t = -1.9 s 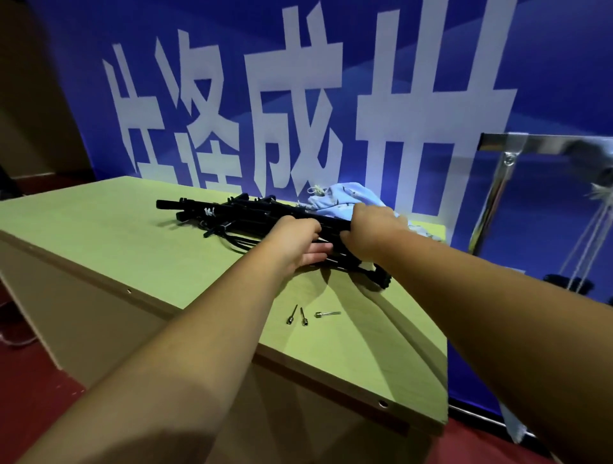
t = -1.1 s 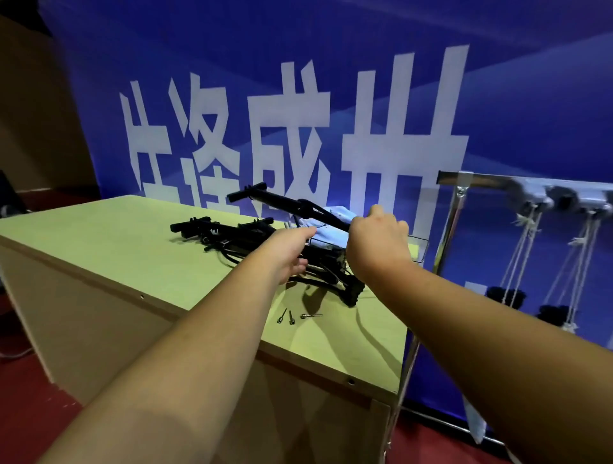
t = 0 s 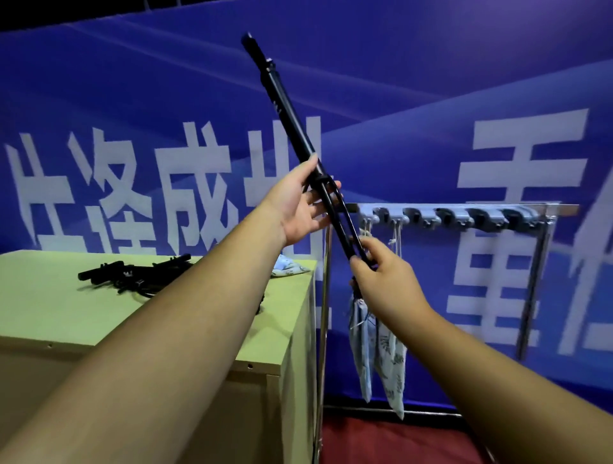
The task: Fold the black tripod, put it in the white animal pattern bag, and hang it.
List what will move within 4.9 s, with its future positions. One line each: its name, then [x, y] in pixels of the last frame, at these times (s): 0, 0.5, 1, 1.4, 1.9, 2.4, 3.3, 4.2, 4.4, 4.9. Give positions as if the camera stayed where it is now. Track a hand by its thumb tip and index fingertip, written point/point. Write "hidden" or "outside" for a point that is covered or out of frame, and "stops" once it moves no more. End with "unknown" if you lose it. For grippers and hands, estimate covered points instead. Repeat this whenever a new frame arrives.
black pump-like tripod with T-handle: [326, 198] [367, 256] [378, 319] [381, 369] [386, 419] [384, 460] outside outside outside outside
left hand: [321, 160]/[330, 181] [375, 228]/[373, 226] [395, 291]/[390, 297] [400, 286]/[394, 309] [396, 339]/[393, 342] [386, 376]/[388, 373] [419, 420]/[410, 456] [436, 451]/[433, 452] [431, 452]/[432, 458] [426, 427]/[418, 436]
right hand: [357, 256]/[344, 251] [385, 293]/[391, 292] [386, 300]/[383, 309] [394, 314]/[385, 316] [402, 368]/[401, 379] [393, 376]/[390, 389] [429, 371]/[424, 380] [432, 373]/[426, 381] [432, 372]/[426, 381] [433, 390]/[431, 396]

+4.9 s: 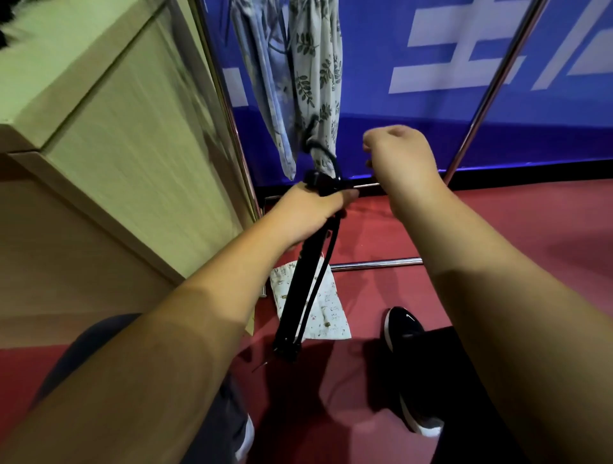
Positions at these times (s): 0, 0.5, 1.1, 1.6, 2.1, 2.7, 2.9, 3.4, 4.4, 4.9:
black pump-like tripod with T-handle: [304, 273] [334, 245] [361, 250] [361, 298] [350, 304] [348, 307] [343, 302] [346, 306] [319, 290] [319, 268]
white animal-pattern drawstring bag: [314, 302] [314, 302] [314, 302] [314, 302] [314, 302] [310, 299] [308, 299] [268, 308] [281, 279] [296, 243]
left hand: [357, 193]/[346, 205] [324, 143]/[333, 159] [319, 177]/[316, 173] [302, 253]/[303, 256] [286, 267]/[279, 255] [279, 270]/[286, 267] [292, 267]/[301, 260] [269, 258]/[284, 262] [277, 216]/[287, 219] [276, 224]/[277, 223]
right hand: [370, 143]/[369, 154] [310, 231]/[314, 229] [334, 230]/[342, 231] [322, 273]/[340, 279] [333, 278]/[340, 282] [330, 274]/[333, 275] [322, 273]/[329, 278] [323, 276]/[324, 266] [304, 254]/[291, 233] [311, 238]/[308, 229]

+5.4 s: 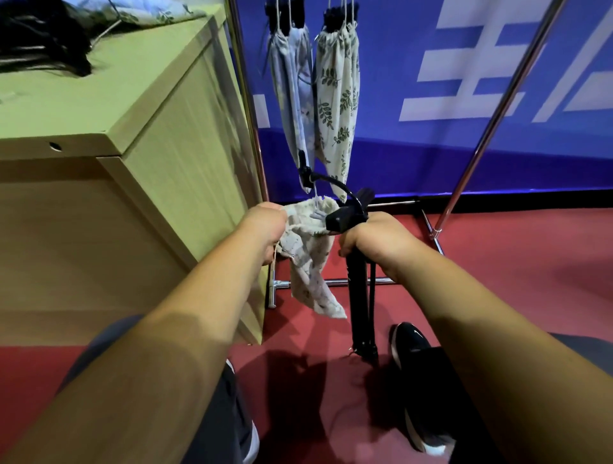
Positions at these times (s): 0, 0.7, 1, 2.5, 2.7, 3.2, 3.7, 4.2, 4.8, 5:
black pump-like tripod with T-handle: [358, 279] [392, 282] [409, 290] [383, 296] [379, 293] [379, 277] [360, 246] [342, 207] [317, 233] [317, 236]
white animal-pattern drawstring bag: [308, 254] [306, 246] [305, 251] [336, 262] [334, 255] [329, 271] [323, 292] [314, 284] [318, 302] [322, 301]
left hand: [283, 222]/[292, 220] [283, 206]/[295, 199] [306, 203]/[315, 209] [348, 239]/[362, 224] [345, 227]/[357, 214] [336, 257]/[352, 230] [346, 273]/[347, 248] [325, 244]/[344, 225] [338, 264]/[316, 250] [337, 265]/[327, 245]
right hand: [345, 257]/[345, 243] [368, 268]/[362, 260] [374, 267]/[367, 270] [349, 264]/[350, 261] [340, 249]/[344, 237] [350, 247]/[342, 252] [349, 246]/[343, 249] [356, 241]/[360, 249] [357, 241]/[357, 256] [368, 234]/[362, 247]

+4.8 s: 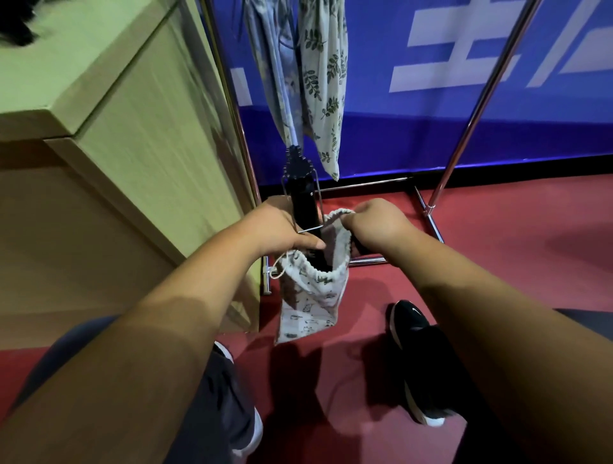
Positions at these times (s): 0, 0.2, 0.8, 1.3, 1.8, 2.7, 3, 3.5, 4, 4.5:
black pump-like tripod with T-handle: [308, 215] [309, 219] [321, 192] [320, 207] [319, 209] [326, 209] [327, 209] [339, 203] [346, 189] [345, 192]
white animal-pattern drawstring bag: [313, 287] [318, 286] [310, 285] [327, 292] [326, 290] [322, 273] [323, 295] [331, 278] [326, 273] [324, 277]
left hand: [332, 248]/[308, 234] [332, 249]/[319, 228] [331, 217]/[333, 191] [340, 239]/[333, 214] [341, 228]/[329, 211] [339, 234]/[331, 218] [334, 240]/[333, 229] [338, 231]/[303, 195] [307, 210]/[302, 221] [286, 233]/[279, 237]
right hand: [351, 221]/[352, 237] [362, 214]/[357, 228] [358, 258]/[359, 267] [365, 223]/[350, 224] [343, 214]/[352, 234] [346, 202]/[344, 215] [334, 230]/[318, 211] [328, 190]/[333, 181] [329, 200]/[335, 193] [328, 206]/[333, 193]

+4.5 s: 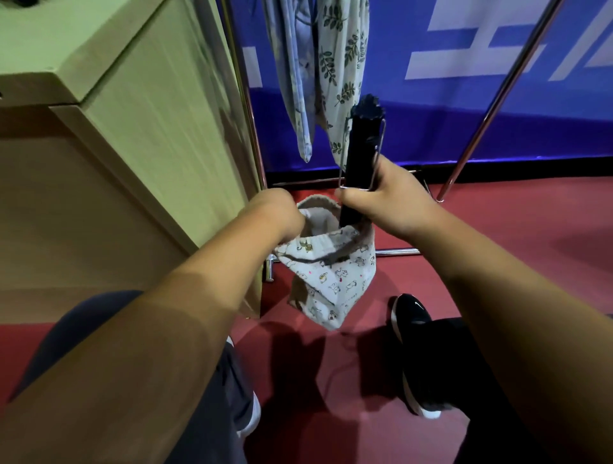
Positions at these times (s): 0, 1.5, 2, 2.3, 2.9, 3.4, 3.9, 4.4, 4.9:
black pump-like tripod with T-handle: [358, 180] [351, 183] [321, 184] [319, 191] [322, 195] [334, 204] [334, 206] [329, 216] [337, 212]
white animal-pattern drawstring bag: [330, 266] [298, 260] [321, 259] [323, 261] [309, 258] [324, 270] [305, 253] [321, 259] [316, 255]
left hand: [293, 220]/[286, 223] [329, 224]/[346, 192] [341, 201]/[332, 194] [334, 209]/[334, 203] [334, 223]/[324, 217] [329, 218]/[335, 197] [329, 213]/[332, 202] [313, 200]/[309, 201] [301, 195]/[290, 197]
right hand: [339, 193]/[345, 180] [330, 195]/[345, 182] [346, 234]/[355, 235] [370, 210]/[365, 225] [350, 184]/[353, 202] [349, 200]/[329, 181] [329, 218]/[330, 198] [326, 247]/[324, 210] [374, 204]/[363, 209]

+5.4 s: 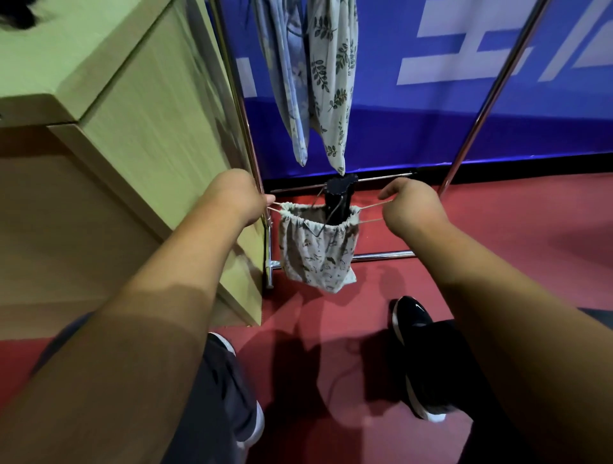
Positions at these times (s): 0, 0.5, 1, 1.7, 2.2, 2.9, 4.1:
black pump-like tripod with T-handle: [336, 209] [327, 220] [332, 227] [329, 216] [322, 221] [337, 227] [368, 254]
white animal-pattern drawstring bag: [318, 251] [315, 249] [324, 262] [319, 256] [326, 268] [309, 254] [341, 322]
left hand: [272, 196]/[250, 205] [294, 159]/[281, 178] [304, 165]/[312, 153] [277, 109]/[309, 166] [333, 163]/[285, 188] [310, 135]/[301, 169] [331, 200]/[361, 158]
right hand: [399, 210]/[378, 199] [368, 190]/[366, 205] [364, 179]/[340, 165] [397, 127]/[361, 162] [375, 146]/[375, 193] [375, 128]/[371, 172] [355, 141]/[351, 150]

